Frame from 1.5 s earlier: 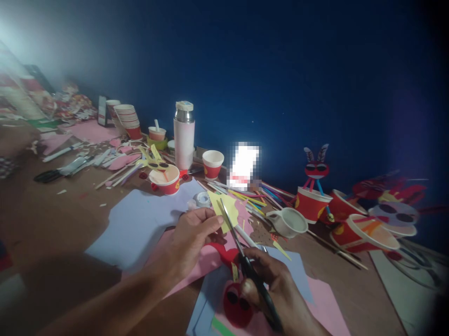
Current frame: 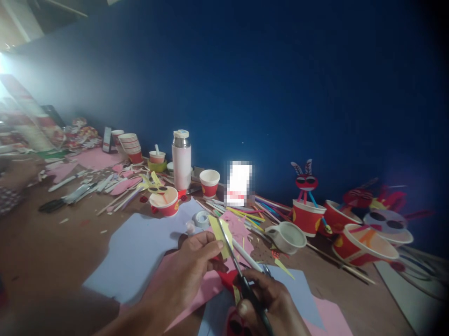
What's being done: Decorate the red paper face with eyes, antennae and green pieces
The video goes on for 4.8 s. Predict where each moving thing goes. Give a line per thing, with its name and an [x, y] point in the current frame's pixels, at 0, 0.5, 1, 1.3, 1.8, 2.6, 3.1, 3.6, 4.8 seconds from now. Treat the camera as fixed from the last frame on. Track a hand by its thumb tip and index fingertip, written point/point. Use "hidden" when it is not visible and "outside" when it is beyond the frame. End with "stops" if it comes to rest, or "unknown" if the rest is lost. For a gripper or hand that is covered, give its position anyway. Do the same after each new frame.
black-handled scissors: [243, 282] [242, 282] [245, 281] [249, 279] [238, 287] [237, 287] [233, 290] [264, 261] [261, 262]
irregular yellow paper piece: [227, 231] [225, 232] [226, 235] [227, 238] [228, 242] stops
narrow yellow paper strip: [219, 237] [219, 237] [221, 241] [216, 240] [213, 247] [215, 249] [216, 250] hidden [239, 270]
left hand: [224, 241]/[223, 250] [222, 242]/[223, 249] [227, 248]/[229, 254] [222, 244]/[221, 244] [216, 255]/[223, 246] [225, 258]/[223, 255] [227, 254]/[217, 255] unknown
right hand: [231, 308]/[231, 285] [233, 305]/[231, 293] [235, 308]/[231, 290] [241, 311]/[236, 285] [229, 332]/[228, 301] [246, 326]/[234, 316] [249, 328]/[229, 321] [251, 290]/[257, 261] [244, 270]/[253, 250]

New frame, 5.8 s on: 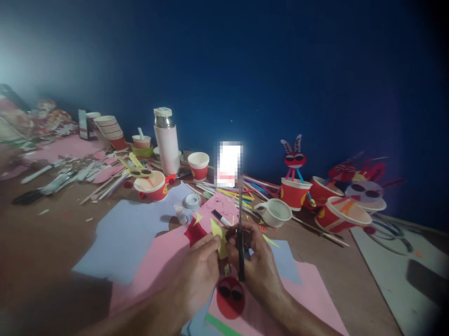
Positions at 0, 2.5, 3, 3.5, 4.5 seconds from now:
black-handled scissors: [241, 238] [248, 237] [246, 236] [256, 224] [255, 235]
irregular yellow paper piece: [217, 231] [217, 231] [217, 231] [209, 229] [239, 275]
narrow yellow paper strip: [222, 247] [229, 253] [228, 254] hidden hidden
left hand: [227, 237]/[227, 237] [225, 243]/[227, 260] unknown
right hand: [232, 244]/[234, 230] [228, 244]/[241, 229] [226, 247]/[239, 231] [245, 228]/[246, 233] [237, 259]/[248, 239]

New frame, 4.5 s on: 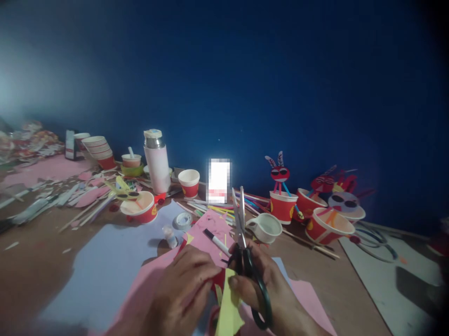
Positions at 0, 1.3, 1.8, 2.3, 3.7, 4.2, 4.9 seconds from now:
black-handled scissors: [243, 257] [244, 258] [245, 257] [245, 257] [241, 259] [238, 261] [223, 270]
irregular yellow paper piece: [229, 304] [220, 304] [222, 303] [222, 303] [222, 302] [223, 306] [189, 244]
left hand: [209, 281]/[224, 280] [225, 294]/[217, 303] [228, 292]/[220, 305] [224, 299]/[227, 302] [226, 298]/[215, 298] [223, 302]/[217, 304] [189, 241]/[186, 252]
right hand: [226, 287]/[238, 261] [222, 286]/[234, 260] [221, 282]/[237, 261] [222, 284]/[236, 256] [223, 284]/[235, 257] [230, 289]/[232, 260] [221, 291]/[218, 281]

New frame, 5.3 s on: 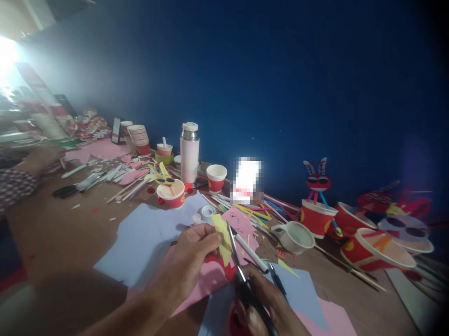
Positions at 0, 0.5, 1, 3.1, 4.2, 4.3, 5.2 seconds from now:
black-handled scissors: [242, 280] [244, 277] [244, 277] [265, 265] hidden hidden [327, 306]
irregular yellow paper piece: [222, 238] [228, 244] [229, 244] [231, 256] [255, 290] [256, 291] [268, 300]
left hand: [224, 236]/[222, 244] [231, 241]/[228, 250] [231, 240]/[229, 250] [233, 249]/[232, 256] [241, 273]/[259, 277] [241, 273]/[260, 278] [260, 278]/[273, 289]
right hand: [243, 322]/[235, 292] [245, 299]/[237, 292] [249, 310]/[240, 291] [255, 281]/[253, 264] unknown

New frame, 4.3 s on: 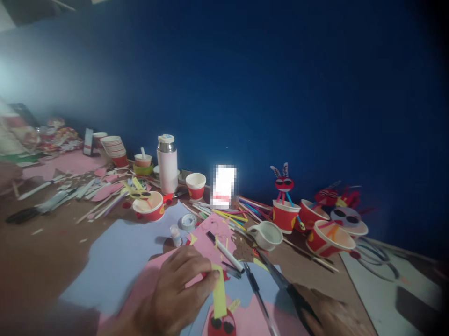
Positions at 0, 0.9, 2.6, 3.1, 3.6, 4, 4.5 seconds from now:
irregular yellow paper piece: [219, 291] [229, 297] [229, 282] stops
left hand: [207, 277]/[223, 278] [223, 279]/[235, 287] [220, 290]/[224, 304] [226, 294]/[221, 301] [227, 289]/[222, 300] [221, 283]/[222, 297] [226, 293]/[221, 303]

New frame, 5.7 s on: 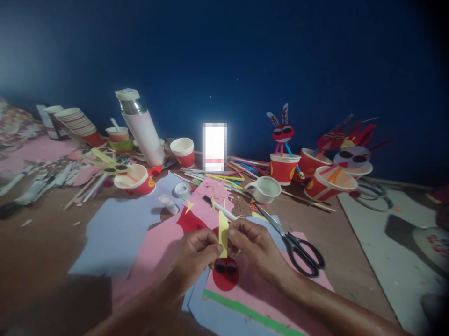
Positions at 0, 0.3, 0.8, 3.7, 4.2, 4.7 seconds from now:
irregular yellow paper piece: [223, 235] [224, 236] [225, 235] [198, 219] stops
left hand: [223, 247]/[217, 254] [222, 246]/[220, 257] [218, 248]/[219, 260] [201, 226]/[206, 236] stops

